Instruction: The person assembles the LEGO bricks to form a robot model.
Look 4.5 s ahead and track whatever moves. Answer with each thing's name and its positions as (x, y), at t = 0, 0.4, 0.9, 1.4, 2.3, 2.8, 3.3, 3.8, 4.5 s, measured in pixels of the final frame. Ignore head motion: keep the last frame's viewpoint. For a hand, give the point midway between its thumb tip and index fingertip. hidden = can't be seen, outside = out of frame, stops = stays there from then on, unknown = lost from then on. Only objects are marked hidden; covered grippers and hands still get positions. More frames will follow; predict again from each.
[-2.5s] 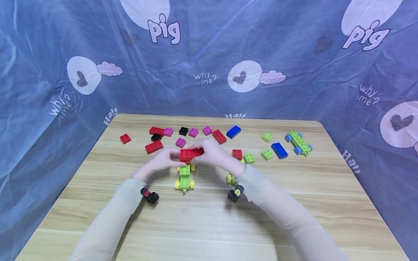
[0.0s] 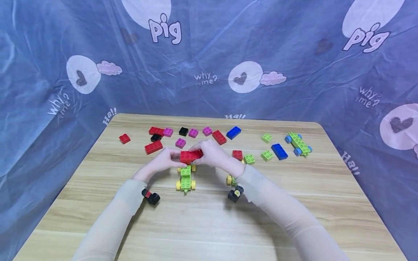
left hand: (190, 165) (191, 163) (191, 163) (191, 164) (191, 163) (190, 161) (196, 150) (209, 147) (218, 157)
right hand: (193, 158) (187, 156) (186, 156) (186, 156) (186, 156) (189, 151) (211, 142) (235, 142) (240, 154)

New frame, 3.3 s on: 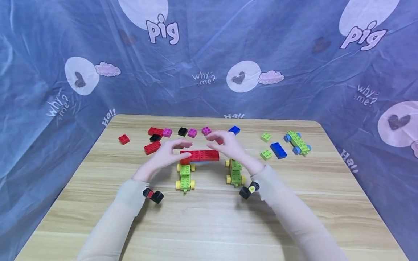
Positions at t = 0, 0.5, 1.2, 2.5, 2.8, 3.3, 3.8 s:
long red brick: (199, 155) (199, 155) (202, 155) (205, 153) (209, 151) stops
green car base with yellow wheels: (185, 175) (185, 175) (187, 174) (191, 173) (194, 172) stops
green car base with yellow wheels: (236, 170) (236, 170) (236, 169) (231, 171) (228, 172) stops
left hand: (195, 150) (208, 147) (217, 156) (220, 154) (223, 154) stops
right hand: (210, 142) (234, 141) (239, 153) (235, 156) (232, 157) stops

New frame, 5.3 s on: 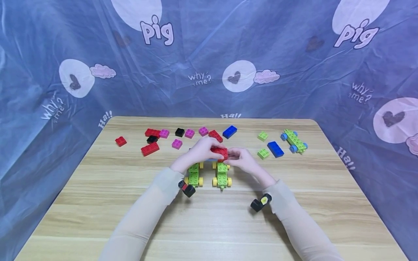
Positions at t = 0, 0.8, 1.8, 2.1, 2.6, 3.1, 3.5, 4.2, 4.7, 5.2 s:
left hand: (229, 153) (229, 153) (229, 154) (229, 154) (229, 154) (228, 148) (223, 138) (203, 135) (179, 133) (162, 134)
right hand: (228, 158) (228, 158) (228, 159) (227, 159) (228, 159) (228, 158) (226, 155) (217, 148) (211, 152) (209, 154)

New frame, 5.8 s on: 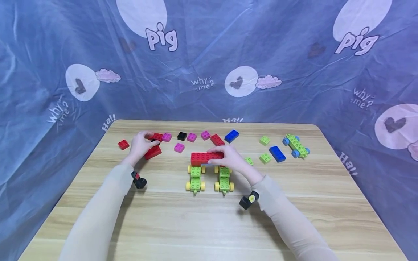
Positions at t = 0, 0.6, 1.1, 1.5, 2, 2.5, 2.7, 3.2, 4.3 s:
black square brick: (154, 142) (154, 142) (154, 142) (152, 143) (150, 144) (149, 143) (149, 142) (159, 138) (188, 149)
left hand: (158, 138) (158, 141) (158, 141) (156, 142) (152, 142) (152, 144) (152, 141) (162, 137) (193, 149)

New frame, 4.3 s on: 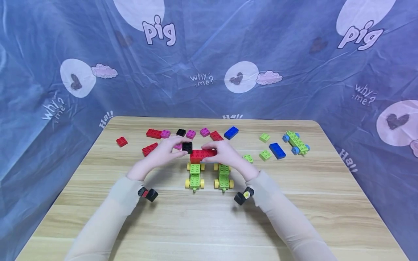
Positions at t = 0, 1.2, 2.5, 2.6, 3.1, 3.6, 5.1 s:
left hand: (193, 147) (194, 151) (196, 152) (196, 152) (197, 151) (197, 151) (186, 134)
right hand: (205, 155) (204, 155) (204, 155) (204, 155) (204, 155) (204, 155) (218, 154)

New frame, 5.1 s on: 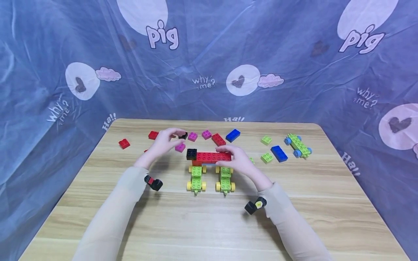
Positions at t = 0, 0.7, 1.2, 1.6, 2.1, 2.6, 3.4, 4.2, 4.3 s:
black square brick: (184, 136) (184, 136) (184, 135) (183, 135) (183, 135) (182, 133) (194, 129) (225, 146) (227, 148)
left hand: (188, 137) (188, 133) (186, 132) (187, 134) (188, 135) (186, 132) (197, 130) (230, 146) (232, 149)
right hand: (219, 156) (224, 157) (224, 158) (225, 159) (225, 158) (225, 158) (228, 152) (236, 148) (237, 150)

